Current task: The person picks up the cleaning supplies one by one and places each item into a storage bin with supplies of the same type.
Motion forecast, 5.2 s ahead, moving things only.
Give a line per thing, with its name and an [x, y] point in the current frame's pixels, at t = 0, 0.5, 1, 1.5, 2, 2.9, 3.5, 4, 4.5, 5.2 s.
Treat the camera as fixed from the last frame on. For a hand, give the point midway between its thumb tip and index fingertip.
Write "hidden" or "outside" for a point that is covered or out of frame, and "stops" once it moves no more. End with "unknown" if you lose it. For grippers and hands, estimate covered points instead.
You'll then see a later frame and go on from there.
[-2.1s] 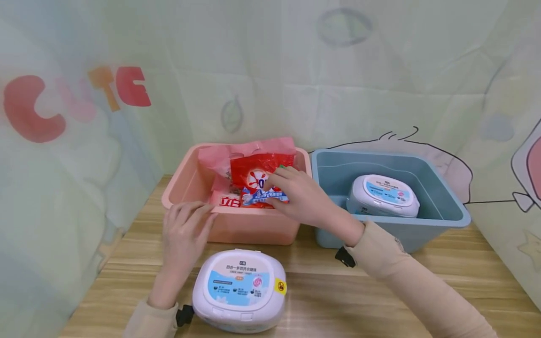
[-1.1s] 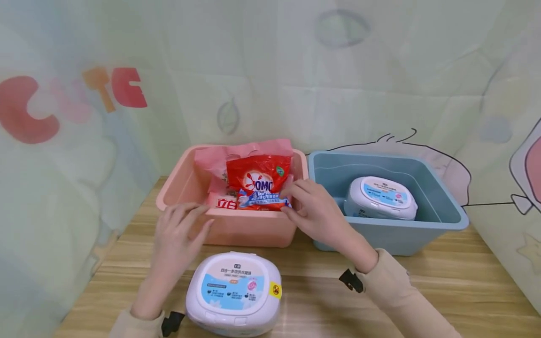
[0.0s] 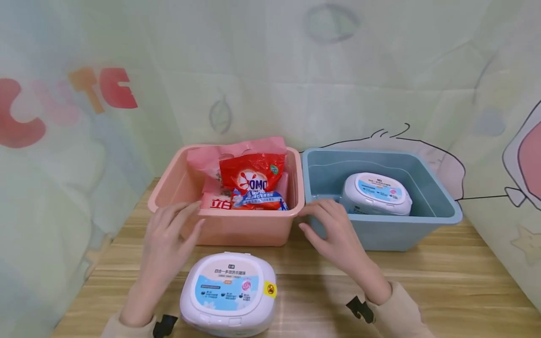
left hand: [193, 213] [194, 214] [193, 222] [194, 229] [191, 239] [195, 249] [195, 257] [199, 269] [204, 276] [205, 281]
right hand: [288, 219] [300, 225] [315, 225] [331, 223] [349, 219] [386, 217] stops

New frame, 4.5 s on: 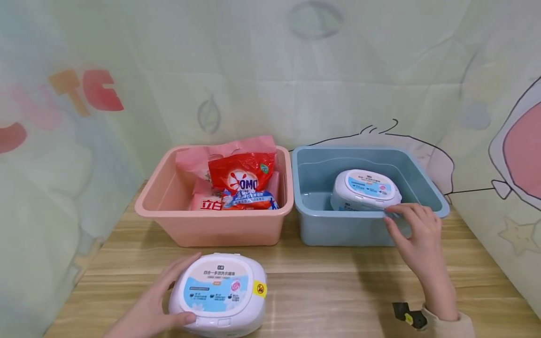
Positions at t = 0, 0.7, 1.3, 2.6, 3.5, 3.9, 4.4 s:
white laundry pod tub with blue label: [217, 295] [219, 294] [219, 295] [224, 294] [229, 293] [229, 291] [231, 289]
left hand: [194, 278] [195, 283] [197, 283] [202, 283] [207, 282] [205, 278] [205, 277]

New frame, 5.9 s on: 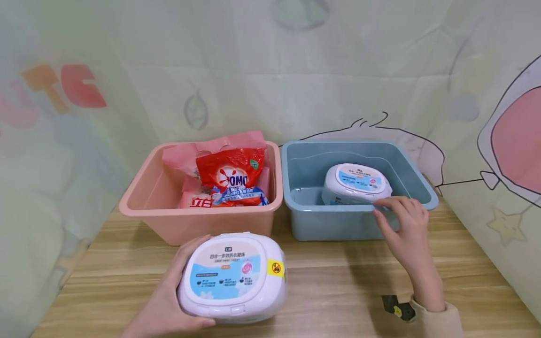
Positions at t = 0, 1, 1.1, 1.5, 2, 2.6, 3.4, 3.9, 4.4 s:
white laundry pod tub with blue label: [232, 278] [242, 273] [242, 273] [251, 272] [254, 268] [256, 259] [258, 255] [262, 247] [269, 241]
left hand: [205, 268] [214, 265] [215, 265] [223, 266] [227, 264] [225, 256] [226, 252] [229, 245] [236, 238]

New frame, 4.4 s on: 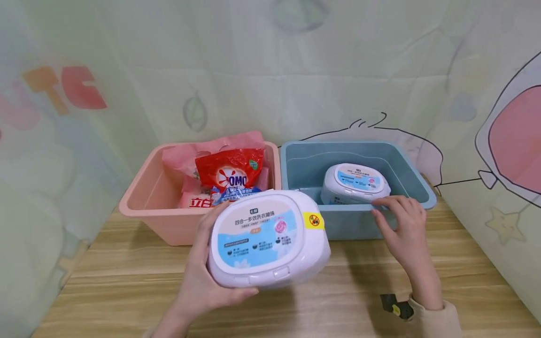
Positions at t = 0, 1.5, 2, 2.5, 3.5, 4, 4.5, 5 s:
white laundry pod tub with blue label: [269, 239] [292, 219] [298, 213] [301, 205] [309, 186] [313, 178] [318, 171] [323, 160]
left hand: [235, 237] [256, 217] [262, 211] [265, 203] [273, 183] [278, 174] [281, 168] [285, 157]

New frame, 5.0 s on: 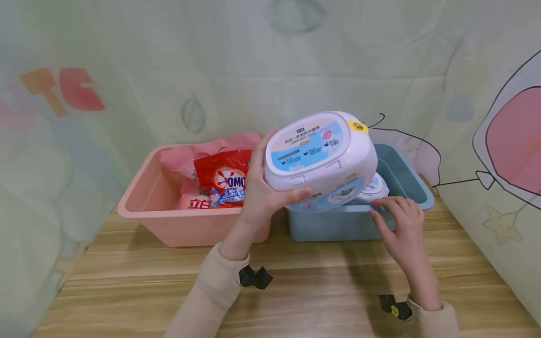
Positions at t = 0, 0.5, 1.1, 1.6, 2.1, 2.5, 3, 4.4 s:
white laundry pod tub with blue label: [321, 161] [328, 155] [334, 150] [336, 149] [340, 148] [345, 148] [351, 148] hidden
left hand: [283, 158] [290, 148] [300, 141] [304, 139] [310, 136] [316, 134] [322, 134] unknown

